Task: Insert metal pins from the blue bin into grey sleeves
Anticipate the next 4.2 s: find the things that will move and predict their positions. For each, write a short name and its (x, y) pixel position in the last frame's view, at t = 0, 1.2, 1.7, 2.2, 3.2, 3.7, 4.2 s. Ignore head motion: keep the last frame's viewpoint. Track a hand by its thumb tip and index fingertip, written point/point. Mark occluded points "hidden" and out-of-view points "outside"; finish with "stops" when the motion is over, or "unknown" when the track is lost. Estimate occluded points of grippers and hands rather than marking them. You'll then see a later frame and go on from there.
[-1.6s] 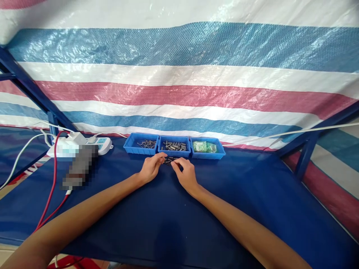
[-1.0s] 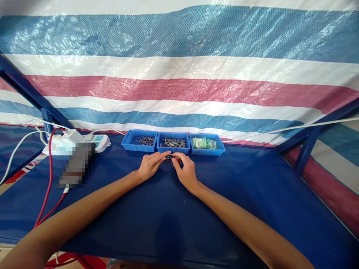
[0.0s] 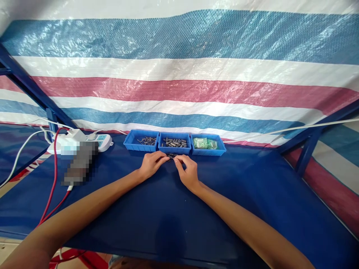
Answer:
grey sleeve: (169, 157) (164, 149) hidden hidden hidden hidden hidden
left hand: (168, 158)/(167, 158) (162, 151)/(165, 147) (151, 133)/(151, 128) (168, 159)/(170, 157) stops
right hand: (177, 160)/(173, 161) (178, 158)/(174, 160) (185, 164)/(177, 157) (185, 162)/(180, 156) (179, 162)/(175, 159) (178, 164)/(174, 160) (176, 159)/(174, 160)

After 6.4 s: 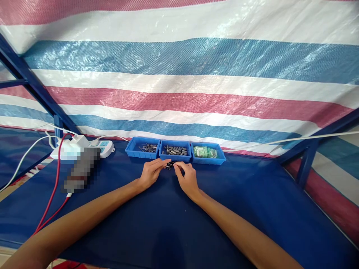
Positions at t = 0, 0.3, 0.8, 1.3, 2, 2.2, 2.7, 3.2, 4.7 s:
left hand: (164, 164)/(171, 159) (166, 164)/(170, 159) (167, 166)/(170, 161) (167, 165)/(169, 159) (167, 165)/(170, 157) (167, 165)/(170, 156) (165, 165)/(168, 157) (166, 165)/(168, 157) (154, 141)/(154, 136)
right hand: (176, 166)/(173, 167) (175, 167)/(173, 163) (172, 170)/(170, 174) (173, 170)/(176, 178) (175, 168)/(175, 175) (176, 167)/(177, 175) (176, 168)/(176, 175) (175, 168)/(175, 175) (173, 171)/(168, 170)

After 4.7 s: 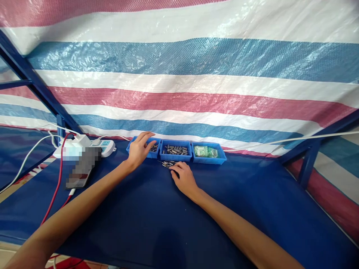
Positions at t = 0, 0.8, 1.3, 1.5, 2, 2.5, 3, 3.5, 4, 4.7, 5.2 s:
left hand: (154, 141)/(155, 136) (168, 163)/(169, 162) (169, 163)/(169, 163) (168, 163)/(169, 163) (169, 163)/(170, 162) (168, 163)/(168, 166) (169, 166)/(170, 165) (165, 163)/(170, 161) (163, 163)/(168, 163) (167, 166)/(172, 160) (168, 166)/(170, 162)
right hand: (173, 170)/(169, 169) (174, 171)/(172, 173) (175, 171)/(173, 173) (175, 171)/(173, 174) (179, 166)/(176, 170) (175, 166)/(174, 164) (177, 165)/(174, 167) (174, 166)/(174, 172) (174, 166)/(174, 173) (175, 166)/(173, 171) (174, 168)/(171, 166)

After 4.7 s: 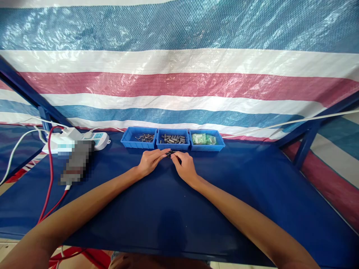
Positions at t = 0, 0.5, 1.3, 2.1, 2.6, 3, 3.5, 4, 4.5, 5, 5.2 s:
grey sleeve: (169, 152) (167, 154) (166, 153) (159, 149) hidden hidden hidden hidden hidden hidden hidden
left hand: (165, 156)/(169, 150) (165, 156)/(167, 152) (164, 153)/(166, 152) (157, 149)/(161, 148) (147, 131)/(148, 128) (164, 155)/(165, 155) (166, 158)/(165, 158) (169, 155)/(167, 157) (165, 155)/(168, 152) (164, 156)/(169, 150) (165, 156)/(166, 151)

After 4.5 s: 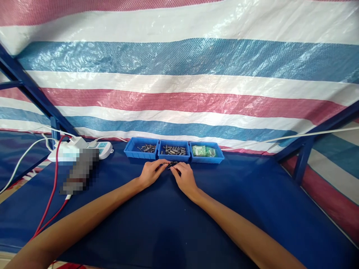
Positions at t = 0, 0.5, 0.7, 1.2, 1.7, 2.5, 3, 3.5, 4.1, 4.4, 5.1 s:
grey sleeve: (168, 164) (169, 163) (168, 164) (168, 165) (168, 166) (164, 153) hidden hidden hidden hidden hidden
left hand: (166, 165)/(169, 162) (165, 166)/(170, 161) (166, 167)/(167, 162) (167, 166)/(168, 167) (167, 168)/(169, 166) (162, 156)/(165, 152) (159, 153)/(161, 149) (171, 170)/(171, 167) (169, 166)/(167, 167) (169, 166)/(167, 165) (168, 164)/(169, 163)
right hand: (173, 167)/(172, 172) (175, 167)/(171, 164) (172, 169)/(168, 168) (173, 168)/(170, 171) (170, 170)/(168, 174) (175, 167)/(171, 168) (178, 169)/(174, 163) (178, 168)/(175, 165) (177, 169)/(174, 170) (176, 169)/(174, 170) (177, 165)/(173, 165)

